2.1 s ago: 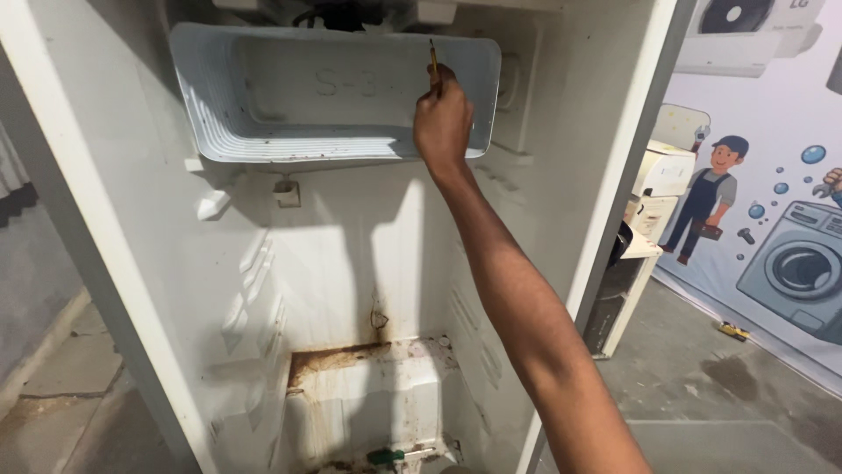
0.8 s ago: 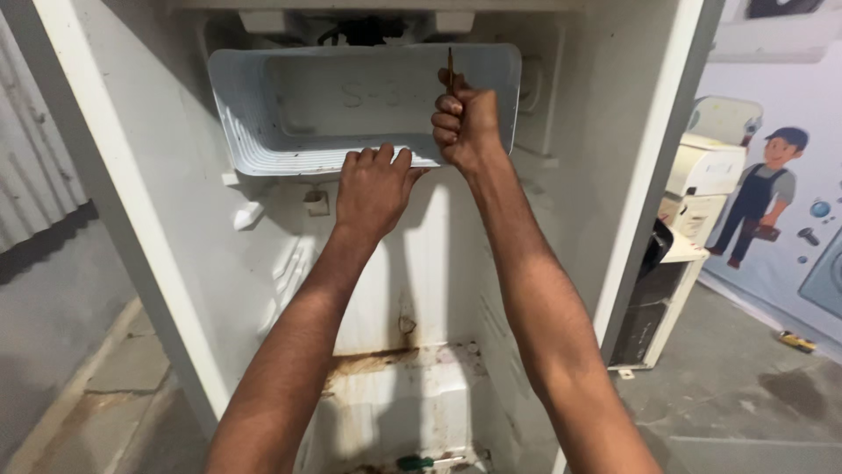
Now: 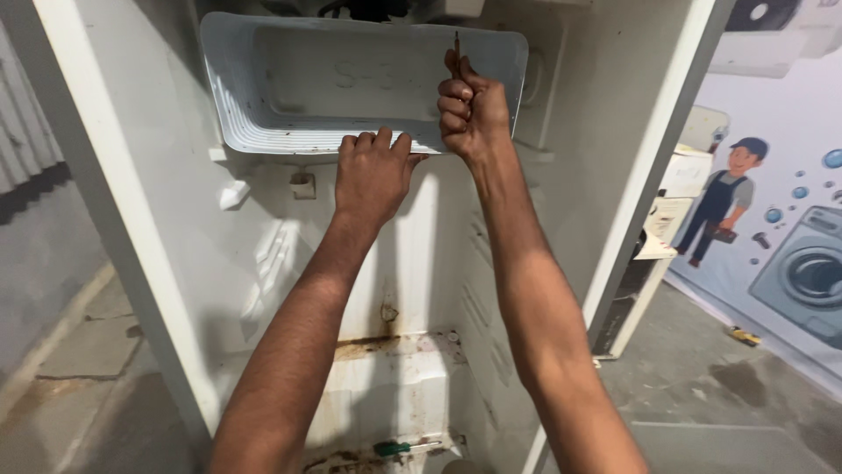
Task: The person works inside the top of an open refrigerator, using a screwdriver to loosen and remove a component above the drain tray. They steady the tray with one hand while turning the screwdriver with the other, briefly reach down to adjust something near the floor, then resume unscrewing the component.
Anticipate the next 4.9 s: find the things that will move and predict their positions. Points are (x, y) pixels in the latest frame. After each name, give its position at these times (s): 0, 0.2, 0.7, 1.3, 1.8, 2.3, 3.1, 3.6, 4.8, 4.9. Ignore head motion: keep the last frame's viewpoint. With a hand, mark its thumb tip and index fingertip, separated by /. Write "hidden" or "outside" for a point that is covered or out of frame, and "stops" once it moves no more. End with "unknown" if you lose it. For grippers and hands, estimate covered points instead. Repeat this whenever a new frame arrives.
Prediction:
right hand: (458, 48)/(443, 45) (458, 59)/(450, 60) (464, 65)/(446, 59) (464, 69)/(463, 48) (463, 64)/(447, 52) (459, 61)/(445, 41) (469, 66)/(454, 53) (462, 66)/(458, 50) (467, 50)/(449, 34) (468, 49)/(449, 35)

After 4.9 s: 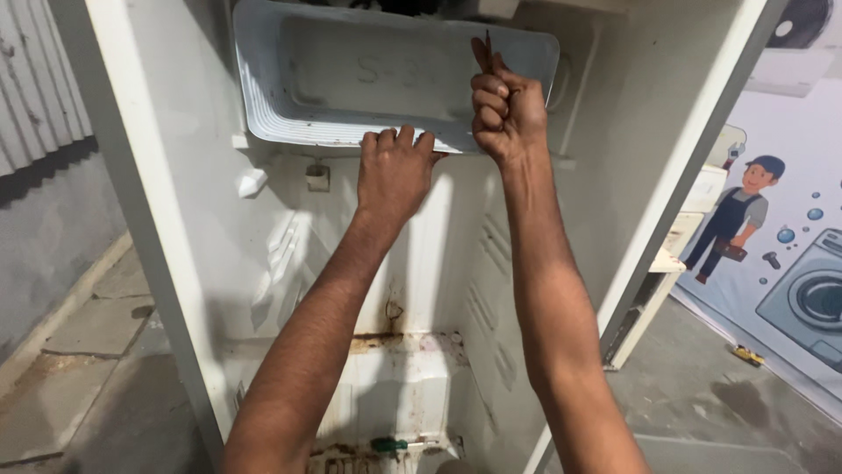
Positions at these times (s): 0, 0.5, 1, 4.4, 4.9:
small yellow screwdriver: (489, 59) (490, 56) hidden outside outside
left hand: (439, 154)/(422, 148) (509, 247)/(482, 199) (760, 404)/(697, 338) unknown
right hand: (492, 48)/(474, 33) (491, 65)/(489, 47) (519, 52)/(527, 80) outside outside

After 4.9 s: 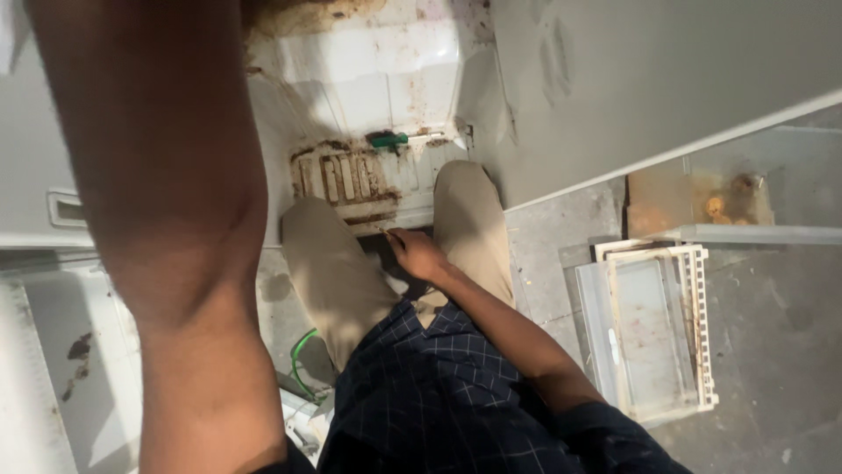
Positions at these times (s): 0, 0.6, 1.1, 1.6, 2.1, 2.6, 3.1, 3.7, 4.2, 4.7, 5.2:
small yellow screwdriver: (391, 237) outside hidden hidden hidden hidden hidden hidden hidden hidden hidden
right hand: (386, 234)/(384, 228) outside unknown

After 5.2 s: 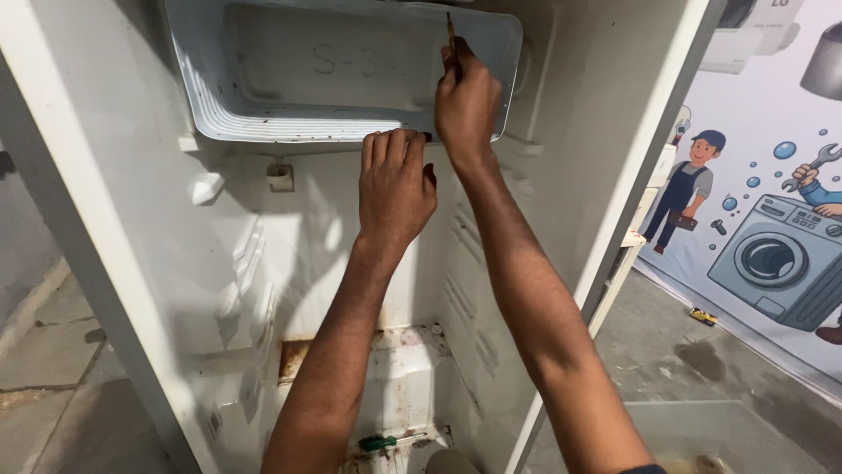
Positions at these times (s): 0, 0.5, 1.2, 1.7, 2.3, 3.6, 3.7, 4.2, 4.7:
right hand: (451, 54)/(449, 47) (453, 47)/(442, 43) (458, 50)/(440, 27) (456, 55)/(455, 29) (457, 56)/(456, 19) (457, 56)/(440, 34) (460, 59)/(447, 39) (464, 52)/(446, 26) (460, 51)/(451, 22)

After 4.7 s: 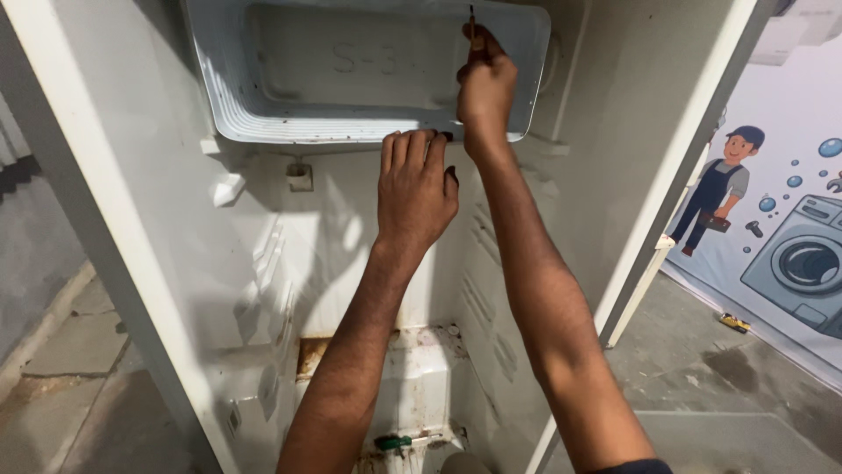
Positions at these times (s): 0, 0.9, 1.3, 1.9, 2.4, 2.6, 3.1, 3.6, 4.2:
small yellow screwdriver: (472, 36) (473, 40) (466, 138) outside outside outside outside outside outside
left hand: (444, 172)/(441, 136) (446, 173)/(441, 135) (434, 175)/(431, 138) (383, 375)/(372, 344) outside outside outside outside outside
right hand: (482, 45)/(473, 16) (481, 39)/(464, 16) (475, 161)/(454, 145) outside outside outside outside outside outside

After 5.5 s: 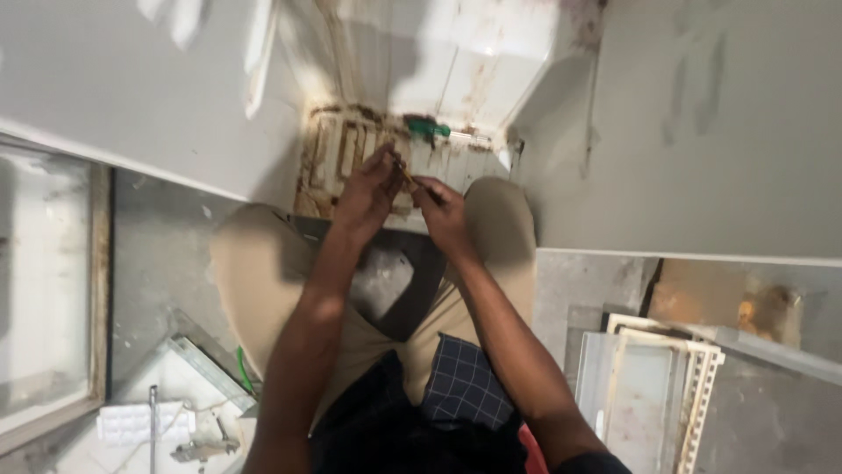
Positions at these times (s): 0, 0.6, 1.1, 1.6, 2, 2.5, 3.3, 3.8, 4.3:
small yellow screwdriver: (414, 184) (418, 78) outside hidden hidden hidden hidden hidden hidden
left hand: (391, 144)/(401, 137) outside outside unknown

